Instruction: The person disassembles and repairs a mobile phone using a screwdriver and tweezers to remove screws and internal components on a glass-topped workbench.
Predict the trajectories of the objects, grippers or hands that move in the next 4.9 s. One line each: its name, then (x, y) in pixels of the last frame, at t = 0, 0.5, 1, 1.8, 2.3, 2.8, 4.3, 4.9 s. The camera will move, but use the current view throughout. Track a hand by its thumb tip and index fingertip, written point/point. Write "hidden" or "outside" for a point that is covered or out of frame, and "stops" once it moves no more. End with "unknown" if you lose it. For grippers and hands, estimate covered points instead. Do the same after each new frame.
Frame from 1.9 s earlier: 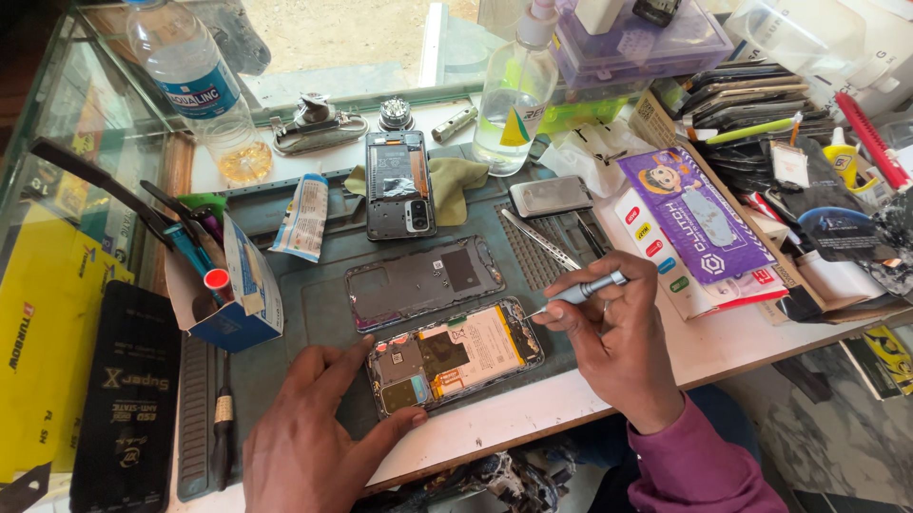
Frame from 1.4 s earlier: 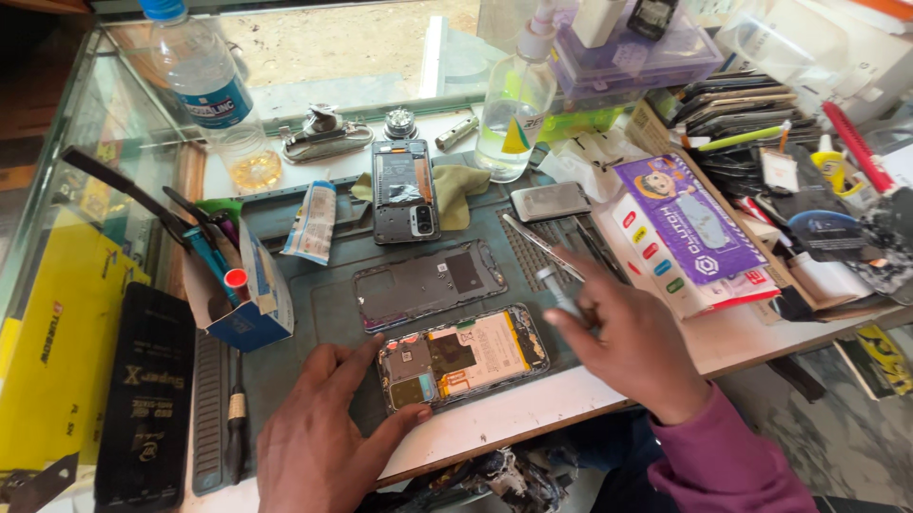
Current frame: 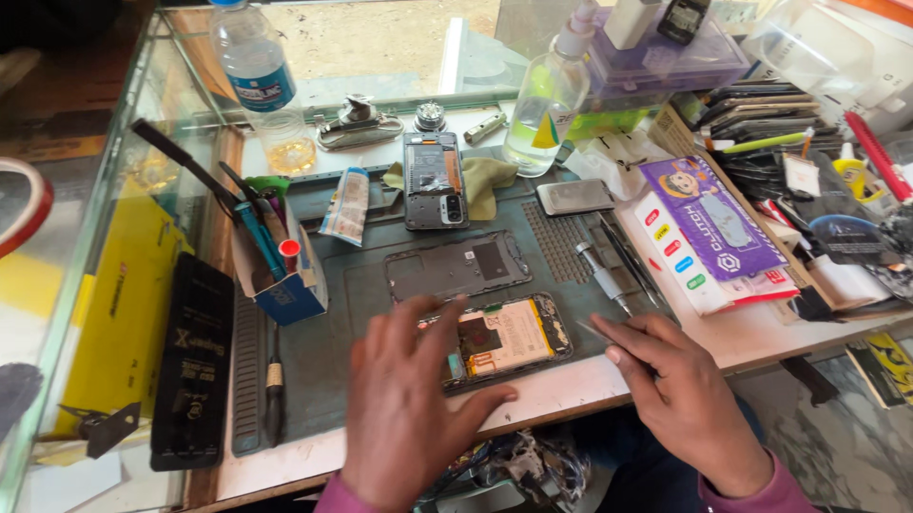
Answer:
metal tweezers: (613, 342) (592, 336) (589, 332) (587, 324) (594, 335) (587, 320) (589, 328) (588, 299)
left hand: (514, 393)/(454, 299) (558, 380)/(504, 293) (555, 379)/(507, 285) (555, 379)/(506, 298) stops
right hand: (613, 353)/(598, 314) (600, 352)/(586, 326) (598, 341)/(582, 326) (595, 336)/(584, 317) (595, 344)/(585, 319) (597, 325)/(582, 310) (556, 327)/(563, 301) (558, 305)/(557, 298)

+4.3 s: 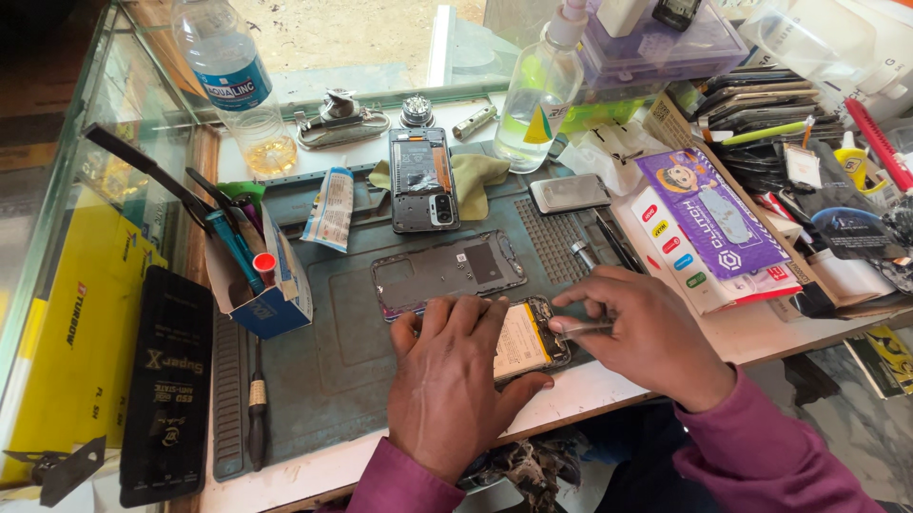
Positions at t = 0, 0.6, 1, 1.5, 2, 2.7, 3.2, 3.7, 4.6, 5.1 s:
metal tweezers: (588, 329) (587, 300) (561, 327) (552, 318) (588, 292) (549, 306) (558, 293) (625, 342) (658, 352) (620, 350)
left hand: (551, 387)/(497, 300) (549, 386)/(496, 300) (551, 386)/(498, 299) (547, 386)/(494, 299) (549, 385)/(497, 295) (555, 383)/(501, 286) (562, 389)/(506, 280) (582, 390)/(541, 315) outside outside
right hand: (553, 329)/(560, 301) (555, 306)/(554, 299) (564, 326)/(562, 313) (552, 324)/(555, 302) (573, 304)/(585, 291) (571, 314)/(560, 293) (563, 309)/(567, 286) (598, 361)/(593, 343) (633, 361)/(634, 342) (600, 355)/(608, 343)

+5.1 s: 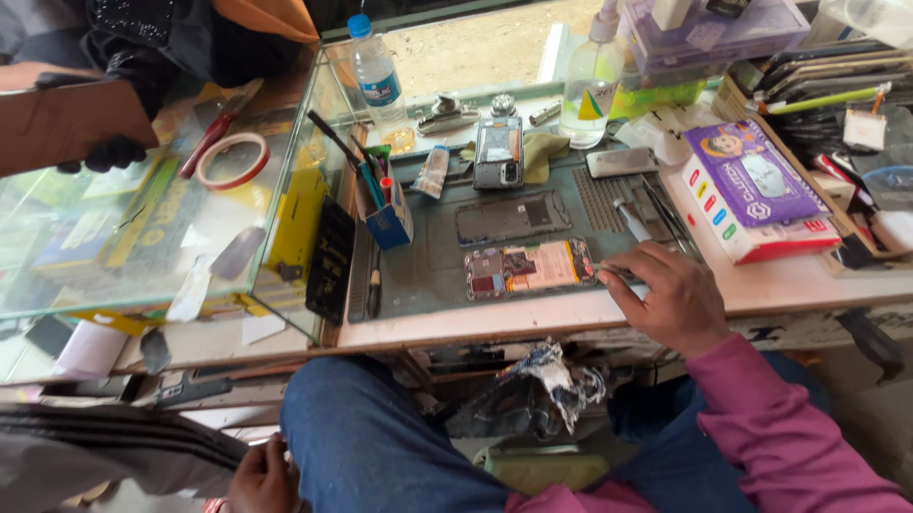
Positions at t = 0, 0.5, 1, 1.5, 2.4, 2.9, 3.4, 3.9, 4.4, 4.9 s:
metal tweezers: (622, 272) (635, 280) (642, 294) (634, 284) (635, 283) (629, 280) (627, 280) (621, 279) stops
left hand: (278, 438)/(284, 447) (248, 431)/(257, 437) (216, 394)/(237, 420) (198, 370)/(220, 397) unknown
right hand: (605, 275)/(613, 267) (623, 282)/(633, 272) (636, 300)/(644, 288) (620, 288)/(632, 278) (620, 290)/(632, 278) (617, 288)/(626, 276) (610, 286)/(624, 276) (613, 285)/(620, 275) stops

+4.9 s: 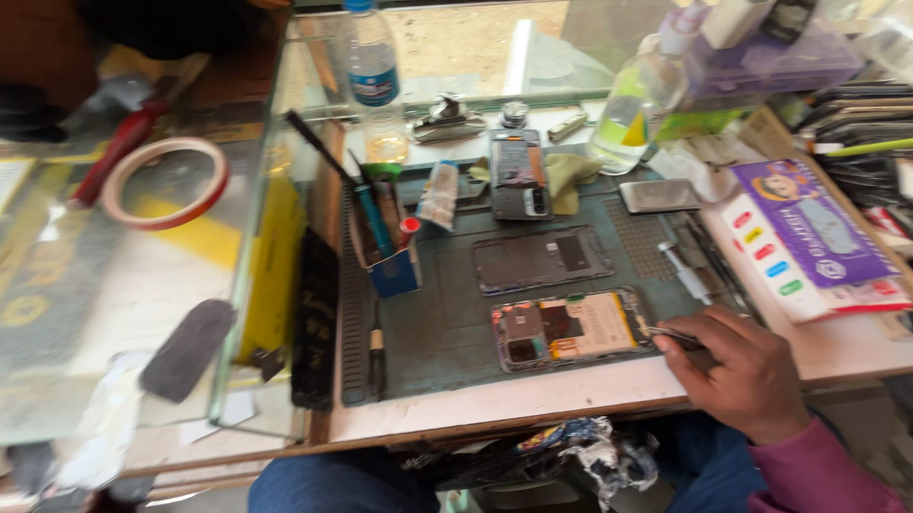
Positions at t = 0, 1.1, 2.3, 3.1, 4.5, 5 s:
dark phone back cover with camera cutout: hidden outside (327, 507) (563, 216) (506, 177) (487, 172)
small SIM card tray: hidden outside (304, 480) (548, 171) (491, 142) (472, 141)
left hand: (158, 423)/(170, 438) outside outside (542, 214)/(526, 226) (491, 171)/(476, 187) (471, 170)/(453, 186)
right hand: (663, 340)/(670, 328) (664, 336)/(672, 318) (675, 344)/(685, 332) (679, 344)/(694, 333) (675, 336)/(685, 324) (671, 343)/(681, 331)

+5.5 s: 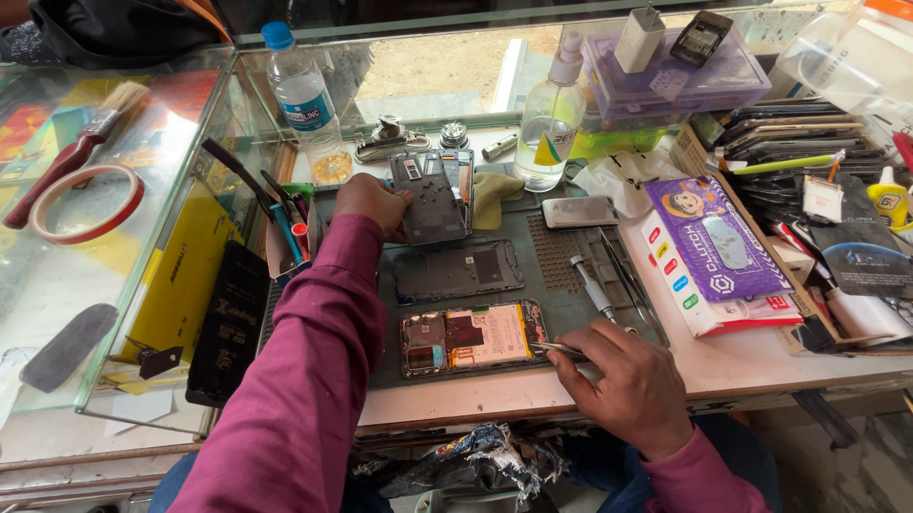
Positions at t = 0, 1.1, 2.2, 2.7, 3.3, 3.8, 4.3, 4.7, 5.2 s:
metal tweezers: (565, 349) (544, 263) (584, 239) (539, 225) (557, 214) (514, 192) (522, 193) (518, 194) (528, 197)
dark phone back cover with camera cutout: (428, 198) (462, 199) (496, 230) (504, 234) (509, 239) (502, 238) (503, 237) (501, 234) (474, 233)
small SIM card tray: (412, 167) (448, 165) (486, 196) (494, 198) hidden hidden (509, 211) (513, 212) (518, 213)
left hand: (412, 192)/(401, 210) (444, 193)/(435, 209) (485, 224)/(471, 235) (489, 217)/(481, 228) (507, 211)/(490, 222) (497, 212)/(490, 229) (498, 217)/(488, 229) (501, 215)/(488, 226) (461, 217)/(450, 217)
right hand: (555, 356)/(567, 343) (537, 275)/(540, 261) (570, 247)/(564, 239) (534, 251)/(532, 217) (548, 240)/(544, 213) (521, 205)/(528, 203) (521, 213)/(531, 207) (517, 225)/(530, 210) (522, 229)/(531, 216)

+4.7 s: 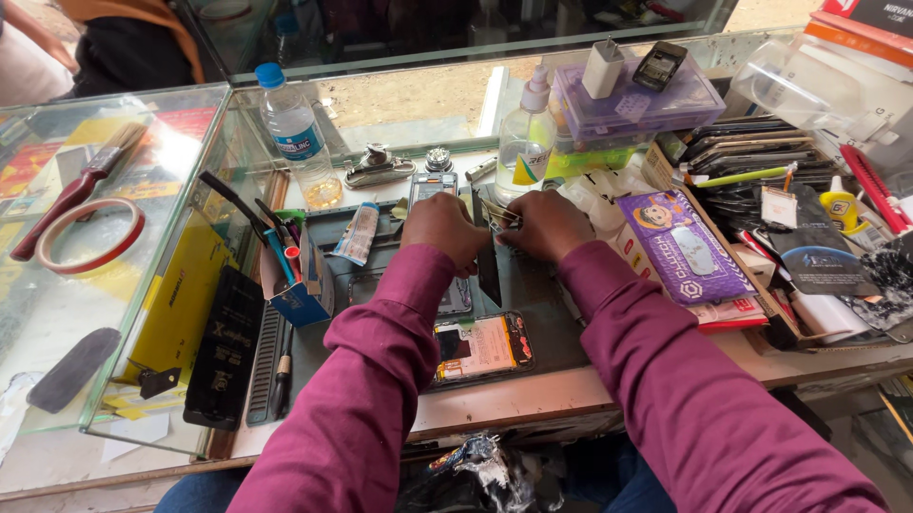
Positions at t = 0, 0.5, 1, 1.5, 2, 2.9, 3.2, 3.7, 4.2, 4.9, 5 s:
metal tweezers: (501, 212) (511, 214) (524, 218) (513, 216) (533, 219) (522, 206) (525, 208) (515, 219) stops
dark phone back cover with camera cutout: (485, 249) (460, 249) (473, 241) (481, 223) (465, 218) (467, 228) (452, 228) (407, 234) (400, 288) (397, 290) (393, 286)
left hand: (484, 231)/(472, 242) (447, 235)/(437, 235) (465, 230)/(455, 237) (474, 216)/(457, 219) (450, 220)/(439, 227) (449, 226)/(443, 233) (440, 229)/(431, 236) (387, 239)/(385, 248) (374, 295)/(377, 300) (372, 296)/(374, 296) (369, 292)/(373, 289)
right hand: (501, 242)/(513, 227) (505, 245)/(514, 233) (508, 243)/(512, 235) (501, 247)/(509, 255) (525, 226)/(536, 239) (485, 234)/(506, 241) (508, 234)/(519, 236) (515, 247)/(511, 238) (512, 250)/(510, 240) (501, 237)/(509, 233) (499, 234)/(508, 231)

